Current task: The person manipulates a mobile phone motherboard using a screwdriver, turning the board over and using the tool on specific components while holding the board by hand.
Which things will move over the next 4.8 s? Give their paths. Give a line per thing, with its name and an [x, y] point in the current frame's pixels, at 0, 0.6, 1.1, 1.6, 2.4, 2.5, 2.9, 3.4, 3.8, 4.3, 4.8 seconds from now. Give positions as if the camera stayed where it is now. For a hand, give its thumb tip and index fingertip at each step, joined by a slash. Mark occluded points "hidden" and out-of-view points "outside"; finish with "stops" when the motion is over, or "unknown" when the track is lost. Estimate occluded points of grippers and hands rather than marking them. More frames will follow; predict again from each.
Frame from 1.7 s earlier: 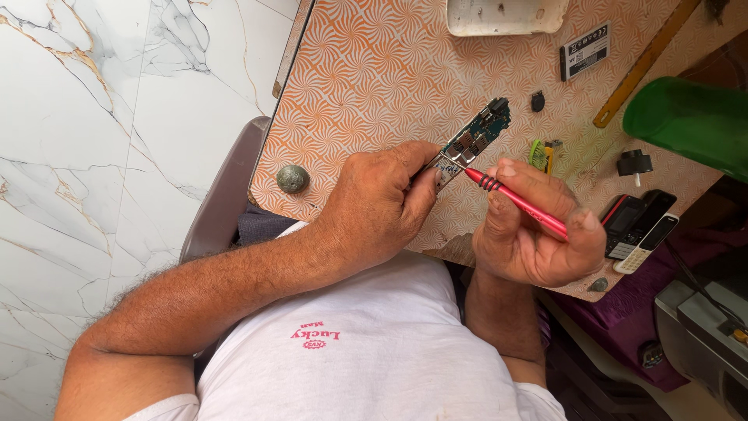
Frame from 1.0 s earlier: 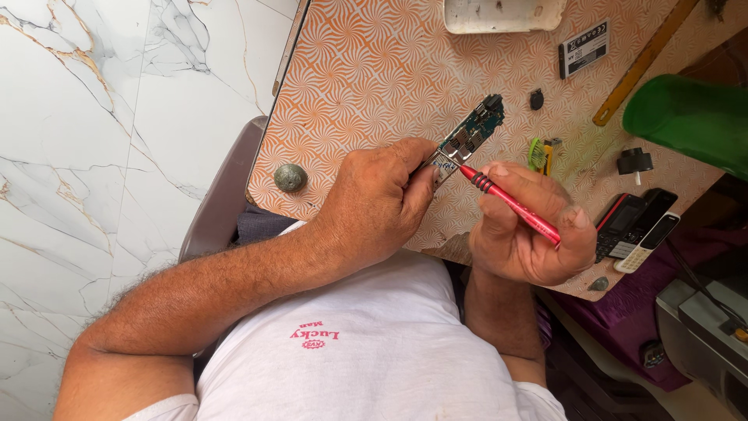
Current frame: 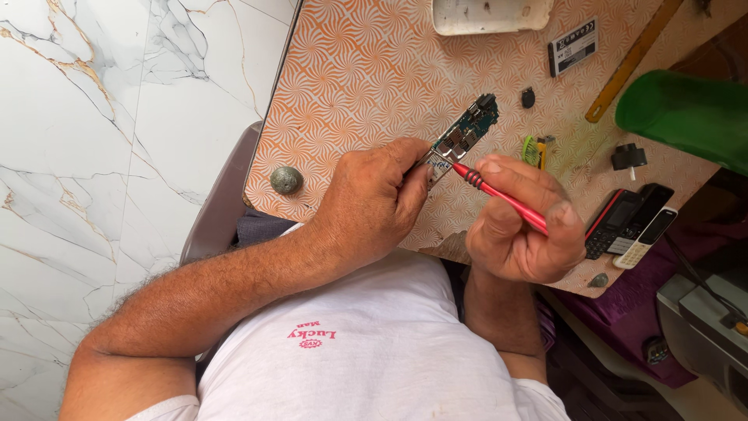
red screwdriver: [499, 196] [498, 188] [500, 191] [499, 190] [497, 187] [501, 187] [498, 187] [494, 185] [497, 180] [491, 181] [494, 163]
left hand: [430, 171]/[432, 161] [430, 164]/[432, 161] [431, 164]/[430, 165] [430, 164]/[432, 165] [431, 165]/[434, 160] [431, 163]/[433, 163] [432, 162]/[432, 162] [431, 163]/[432, 157] [428, 164]/[439, 140] [427, 161]/[431, 145] [428, 154]/[429, 145]
right hand: [502, 208]/[584, 203] [503, 201]/[566, 188] [497, 200]/[561, 190] [504, 205]/[560, 192] [507, 201]/[548, 182] [509, 204]/[557, 185] [506, 202]/[563, 186] [504, 193]/[543, 182] [508, 199]/[553, 186] [496, 196]/[533, 178] [497, 169]/[541, 150]

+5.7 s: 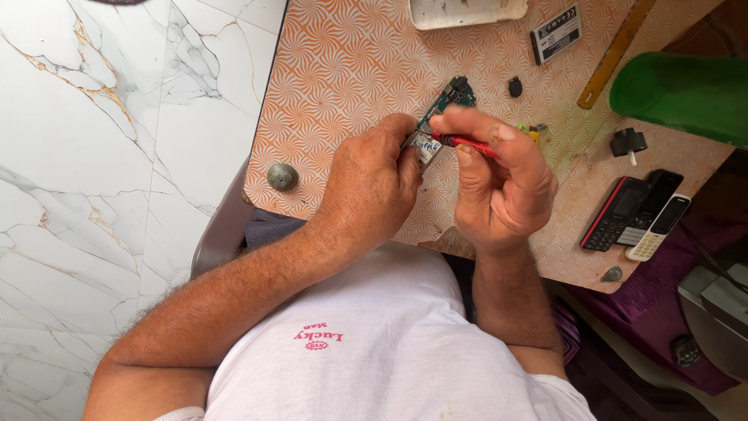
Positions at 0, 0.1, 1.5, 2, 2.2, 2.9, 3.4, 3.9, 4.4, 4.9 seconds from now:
phone motherboard with screen: [432, 132] [434, 131] [432, 131] [436, 128] [436, 126] [441, 126] [457, 117] [459, 122] stops
red screwdriver: [470, 143] [471, 142] [477, 138] [483, 132] [485, 135] [497, 131] [497, 129] [502, 127] [521, 126] [512, 130]
left hand: [416, 145]/[416, 134] [416, 146]/[417, 133] [417, 144]/[418, 137] [419, 144]/[421, 131] [421, 141]/[422, 131] [422, 140]/[423, 125] [434, 124]/[428, 114] [432, 151]/[436, 122] [420, 170]/[431, 133] [426, 160]/[429, 135]
right hand: [466, 146]/[488, 123] [466, 144]/[491, 120] [472, 134]/[511, 113] [478, 137]/[526, 108] [480, 134]/[523, 107] [492, 136]/[537, 105] [489, 135]/[531, 116] [496, 129]/[535, 113] [511, 124]/[570, 104] [498, 126]/[561, 106]

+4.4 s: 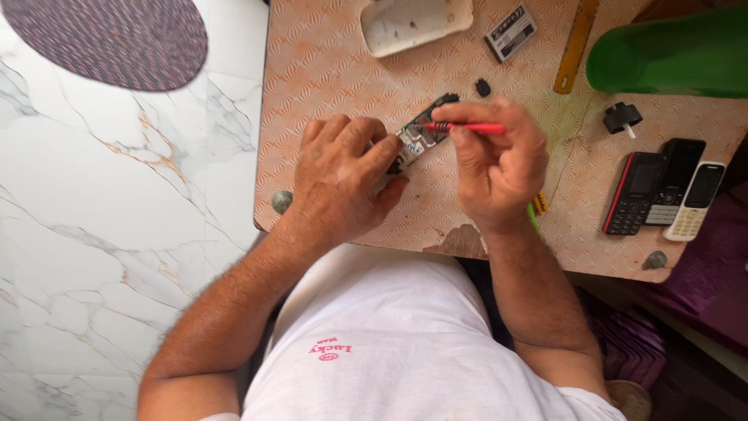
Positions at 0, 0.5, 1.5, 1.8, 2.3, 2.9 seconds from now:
red screwdriver: [462, 126] [456, 131] [412, 133] [431, 132] [411, 127] [432, 133]
left hand: [399, 181]/[397, 147] [400, 171]/[395, 148] [398, 164]/[389, 153] stops
right hand: [458, 127]/[490, 99] [449, 131]/[481, 103] [414, 135]/[421, 118] [417, 132]/[434, 108] [413, 129]/[428, 111] [413, 126]/[438, 110]

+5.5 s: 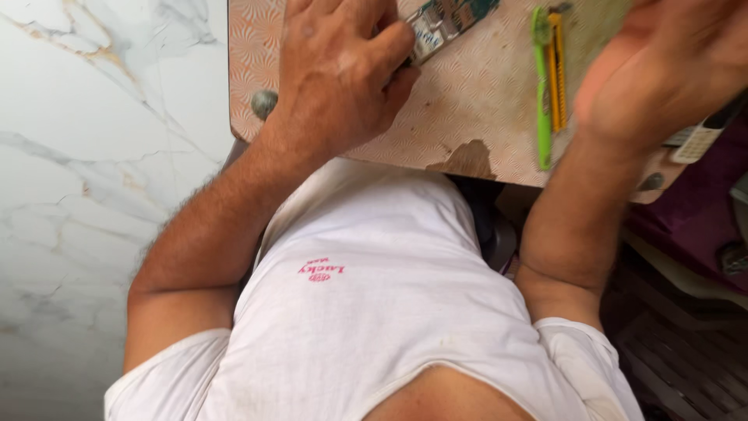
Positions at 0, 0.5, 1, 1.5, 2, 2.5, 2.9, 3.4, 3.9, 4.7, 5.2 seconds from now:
phone motherboard with screen: [441, 23] [390, 107] [387, 164] [382, 161] [379, 165] [382, 169] [386, 169] [390, 169] [383, 171] stops
red screwdriver: hidden [443, 136] [428, 161] [420, 160] [401, 165] [403, 164] [420, 157] [427, 210] [415, 205] [409, 208] [399, 206]
left hand: [398, 70]/[391, 61] [372, 145]/[368, 121] [371, 196]/[363, 181] [367, 191]/[362, 178] [365, 193]/[364, 176] [368, 195]/[362, 184] [364, 200]/[361, 189] [354, 203]/[365, 181] [352, 200]/[361, 182] stops

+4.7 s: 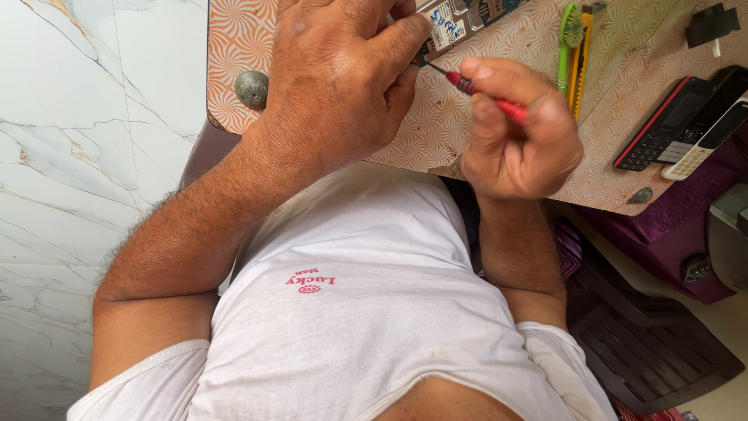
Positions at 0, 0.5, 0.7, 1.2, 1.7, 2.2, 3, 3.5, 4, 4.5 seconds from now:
phone motherboard with screen: [459, 19] [455, 17] [454, 19] [455, 18] [457, 20] [455, 19] [468, 14] [481, 25] [492, 21] [503, 17]
red screwdriver: [490, 99] [476, 95] [480, 94] [478, 102] [479, 108] [479, 97] [498, 89] [554, 116] [529, 113] [525, 94]
left hand: [396, 66]/[416, 38] [397, 72]/[415, 42] [397, 71]/[414, 42] [398, 76]/[416, 42] [402, 77]/[418, 42] [398, 71]/[415, 45] [402, 64]/[420, 43] [404, 69]/[437, 22] unknown
right hand: [478, 101]/[519, 85] [473, 111]/[507, 96] [482, 100]/[519, 82] [464, 113]/[510, 101] [463, 117]/[504, 103] [466, 108]/[516, 93] [490, 96]/[546, 80] [526, 138]/[577, 128] [520, 120]/[544, 129] [515, 113]/[532, 107]

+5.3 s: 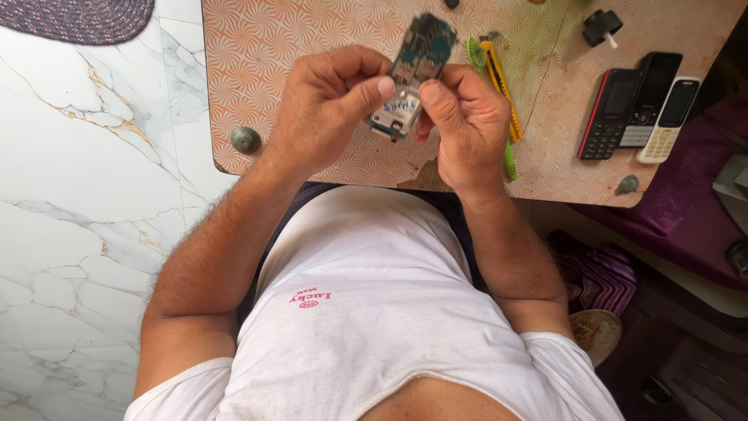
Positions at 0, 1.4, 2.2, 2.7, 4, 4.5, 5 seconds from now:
phone motherboard with screen: [410, 80] [408, 69] [391, 86] [392, 93] [367, 63] [356, 64] [356, 75]
left hand: [393, 83]/[398, 77] [396, 109]/[400, 48] [369, 89]/[406, 75] [385, 99]/[410, 85] [362, 61]/[399, 54] [329, 45]/[397, 53] [313, 46]/[401, 60]
right hand: [435, 87]/[425, 94] [418, 77]/[413, 78] [428, 66]/[432, 48] [413, 51]/[417, 55] [408, 92]/[410, 71] [400, 115]/[415, 97] [371, 133]/[383, 88]

